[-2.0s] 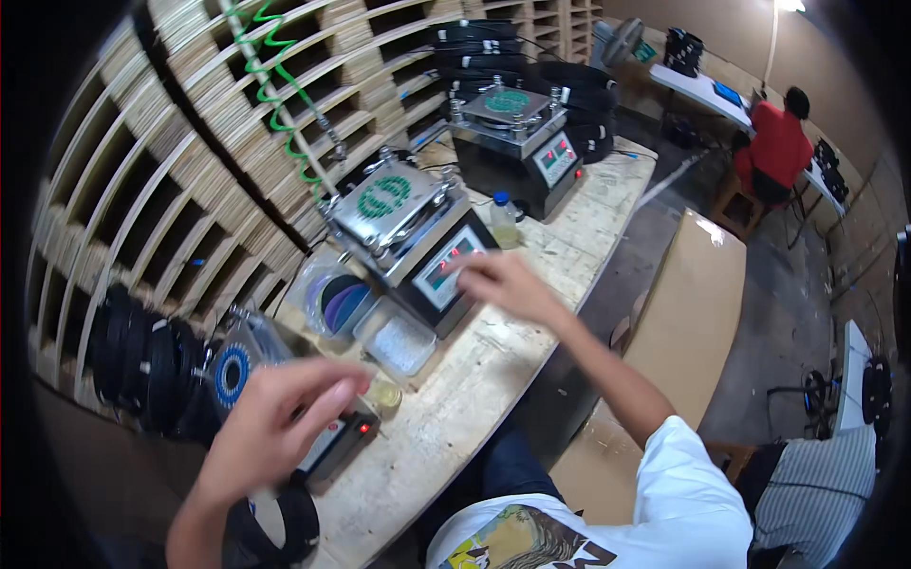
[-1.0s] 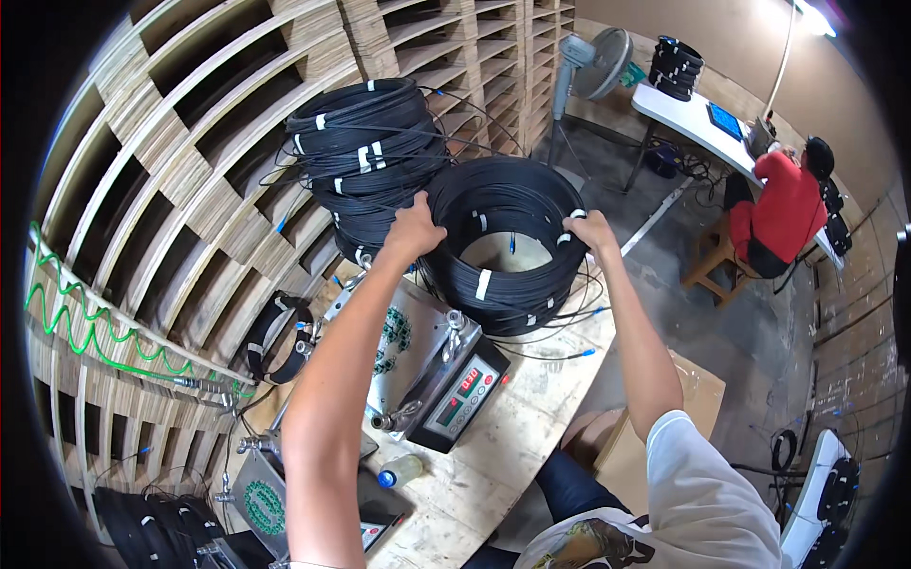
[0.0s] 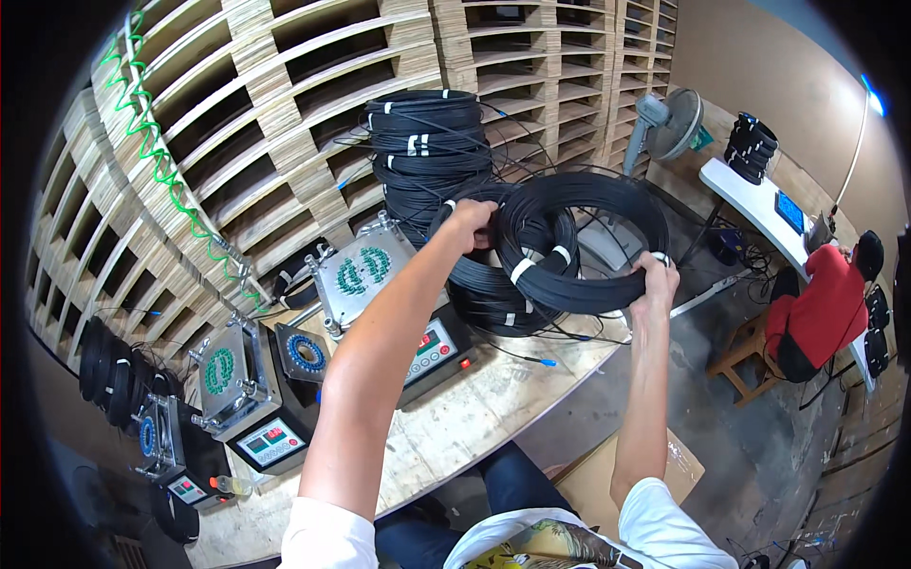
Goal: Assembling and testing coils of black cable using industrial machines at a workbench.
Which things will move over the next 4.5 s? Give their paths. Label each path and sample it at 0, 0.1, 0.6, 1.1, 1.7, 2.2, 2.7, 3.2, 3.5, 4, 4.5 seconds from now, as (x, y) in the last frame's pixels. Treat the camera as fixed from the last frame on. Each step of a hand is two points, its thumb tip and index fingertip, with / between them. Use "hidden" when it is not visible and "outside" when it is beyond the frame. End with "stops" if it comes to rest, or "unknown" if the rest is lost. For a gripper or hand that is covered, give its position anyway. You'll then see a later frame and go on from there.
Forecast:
coil of black cable with blue connectors: (581, 242) (592, 251) (576, 286) (475, 298) (387, 313) (380, 311) (383, 309) (391, 326) stops
left hand: (494, 204)/(495, 215) (517, 216)/(515, 226) (506, 272)/(479, 232) (387, 315)/(360, 267) (328, 386)/(299, 359) (308, 342)/(303, 338) (301, 347)/(311, 343) (313, 357)/(316, 349) (311, 354)/(309, 340) (307, 390)/(299, 374) (325, 440)/(327, 431)
right hand: (639, 260)/(648, 252) (649, 273)/(658, 263) (644, 321)/(656, 303) (588, 313)/(593, 289) (537, 308)/(527, 279) (432, 229)/(435, 219) (429, 230)/(429, 222) (451, 250)/(440, 245) (454, 254)/(444, 248) (487, 250)/(477, 241) (529, 270)/(518, 272)

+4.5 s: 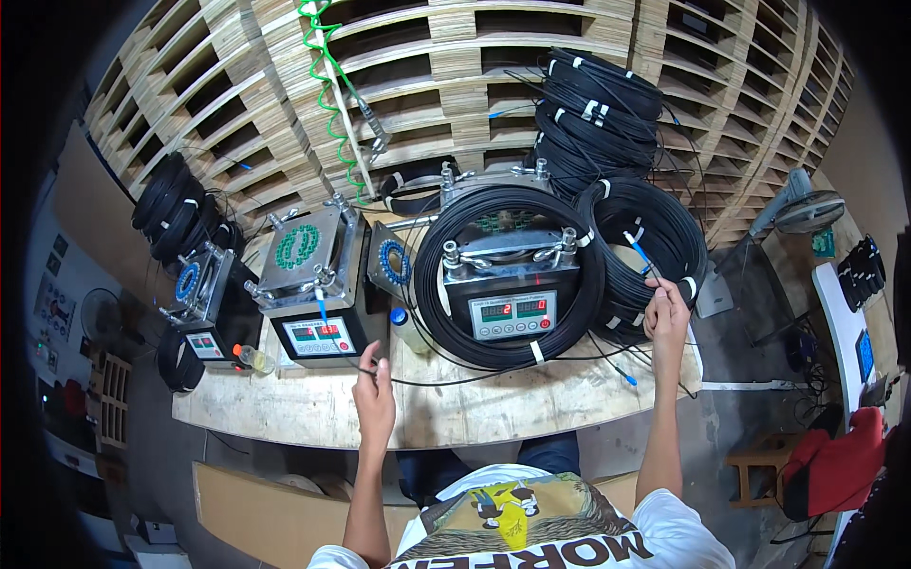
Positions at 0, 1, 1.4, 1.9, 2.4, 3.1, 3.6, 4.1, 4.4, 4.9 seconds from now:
coil of black cable with blue connectors: (507, 279) (501, 282) (505, 281) (504, 279) (497, 282) (500, 284) (501, 284) (490, 282) (473, 294) (467, 292)
left hand: (380, 361)/(385, 351) (497, 268)/(511, 293) (515, 282)/(510, 301) (495, 297)/(498, 267) (494, 309)/(491, 312) (504, 319)/(508, 287) (505, 310)/(511, 299) (341, 291)/(354, 277) (280, 326)/(279, 321) (293, 348)/(293, 347)
right hand: (659, 287)/(647, 283) (519, 246)/(495, 238) (528, 247)/(496, 252) (525, 299)/(506, 329) (511, 337)/(509, 364) (519, 336)/(518, 362) (520, 342)/(520, 360) (521, 325)/(521, 346) (503, 295)/(498, 320) (530, 272)/(518, 298)

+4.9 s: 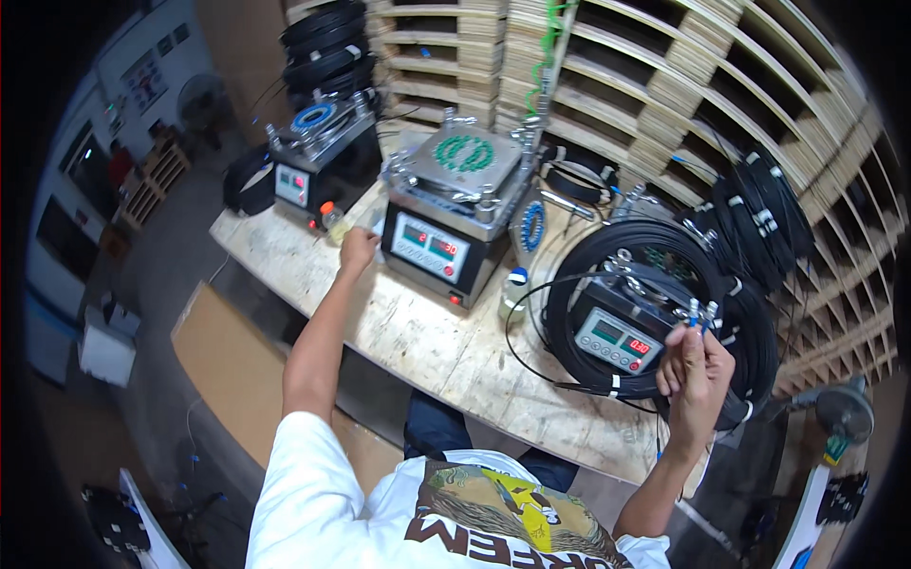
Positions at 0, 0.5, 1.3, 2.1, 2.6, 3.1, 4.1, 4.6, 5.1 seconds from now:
coil of black cable with blue connectors: (633, 309) (665, 313) (675, 316) (633, 309) (639, 301) stops
left hand: (375, 238)/(374, 237) (357, 189)/(357, 181) (672, 223)/(667, 214) (659, 199)/(659, 193) (655, 214)/(654, 212) (650, 218)/(650, 218) (647, 222)/(650, 221) (648, 218)/(650, 217) (657, 215)/(657, 216)
right hand: (696, 329)/(670, 341) (697, 309)/(667, 320) (760, 315)/(757, 294) (699, 228)/(698, 225) (686, 244)/(687, 240) (684, 241)/(686, 239) (688, 248)/(686, 238) (679, 245)/(679, 235) (679, 249)/(676, 238)

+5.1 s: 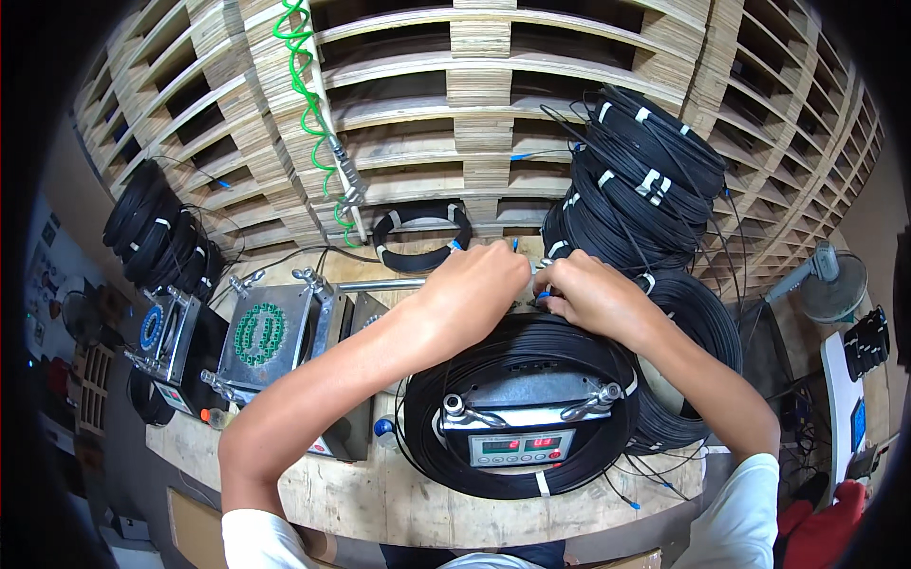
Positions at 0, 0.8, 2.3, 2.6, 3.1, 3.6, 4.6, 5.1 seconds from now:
left hand: (497, 288)/(498, 287) (492, 284)/(499, 284) (520, 293)/(521, 290) (520, 286)/(489, 302) (534, 268)/(515, 282) (523, 266)/(530, 269) stops
right hand: (551, 304)/(542, 289) (548, 301)/(543, 287) (554, 300)/(554, 290) (544, 288)/(555, 295) (547, 247)/(536, 241) (559, 230)/(570, 251) (583, 234)/(581, 227) (586, 224)/(584, 216)

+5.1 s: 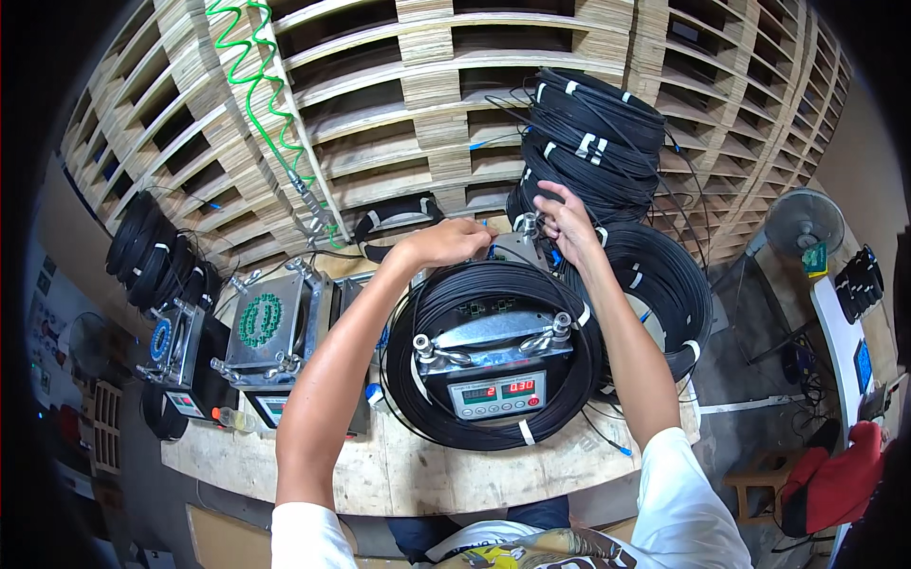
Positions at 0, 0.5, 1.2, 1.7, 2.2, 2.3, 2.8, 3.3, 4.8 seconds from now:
left hand: (484, 237)/(492, 234) (487, 241)/(492, 238) (496, 238)/(499, 236) (468, 218)/(471, 234) (416, 215)/(420, 221) (419, 217)/(421, 223) (405, 217)/(411, 234) (416, 222)/(422, 240) (427, 373)/(410, 360)
right hand: (537, 194)/(537, 188) (545, 198)/(538, 212) (555, 197)/(546, 208) (536, 240)/(557, 198) (527, 242)/(548, 203) (535, 243)/(558, 205) (534, 241)/(557, 203) (529, 242)/(555, 202) (532, 234)/(556, 201)

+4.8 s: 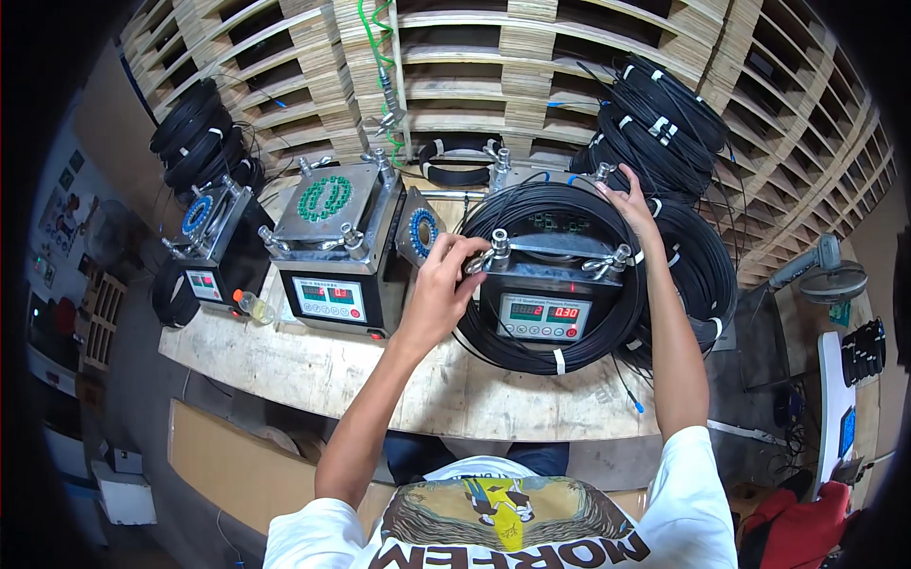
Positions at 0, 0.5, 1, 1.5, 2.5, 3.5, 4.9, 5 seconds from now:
left hand: (493, 270)/(480, 254) (487, 264)/(475, 258) (483, 263)/(476, 260) (475, 259)/(471, 259) (473, 259)/(470, 258) (476, 253)/(473, 253) (459, 277)/(442, 256) (449, 297)/(432, 266)
right hand: (597, 187)/(620, 167) (604, 186)/(618, 169) (614, 286)/(616, 263) (618, 288)/(628, 286) (637, 276)/(647, 262) (568, 333)/(585, 317) (601, 342)/(615, 337) (616, 337)/(637, 323)

